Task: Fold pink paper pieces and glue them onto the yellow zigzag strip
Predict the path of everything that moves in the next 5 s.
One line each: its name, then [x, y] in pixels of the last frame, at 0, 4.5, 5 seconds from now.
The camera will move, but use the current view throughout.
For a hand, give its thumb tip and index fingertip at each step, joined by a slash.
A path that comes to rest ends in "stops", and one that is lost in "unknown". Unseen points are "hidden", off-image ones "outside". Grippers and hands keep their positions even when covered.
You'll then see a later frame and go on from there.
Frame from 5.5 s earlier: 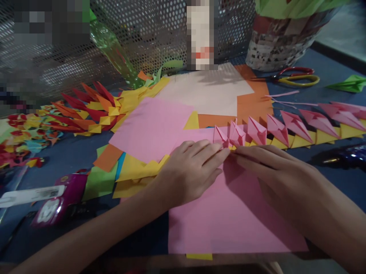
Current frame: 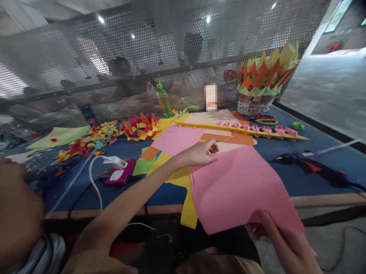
large pink paper sheet: hidden [221, 172] [218, 151]
left hand: [221, 158]/[219, 153] [198, 170]/[194, 157] [187, 157]/[185, 149]

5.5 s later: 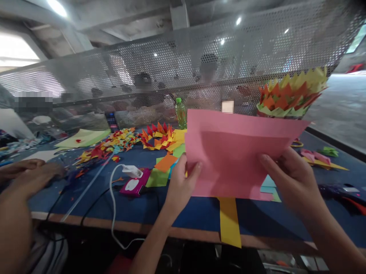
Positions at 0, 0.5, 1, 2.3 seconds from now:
large pink paper sheet: [237, 155] [232, 156] [232, 157] [245, 185]
right hand: [261, 156]/[258, 148] [256, 157]/[252, 149] [257, 159]/[252, 149] [265, 170]/[262, 171]

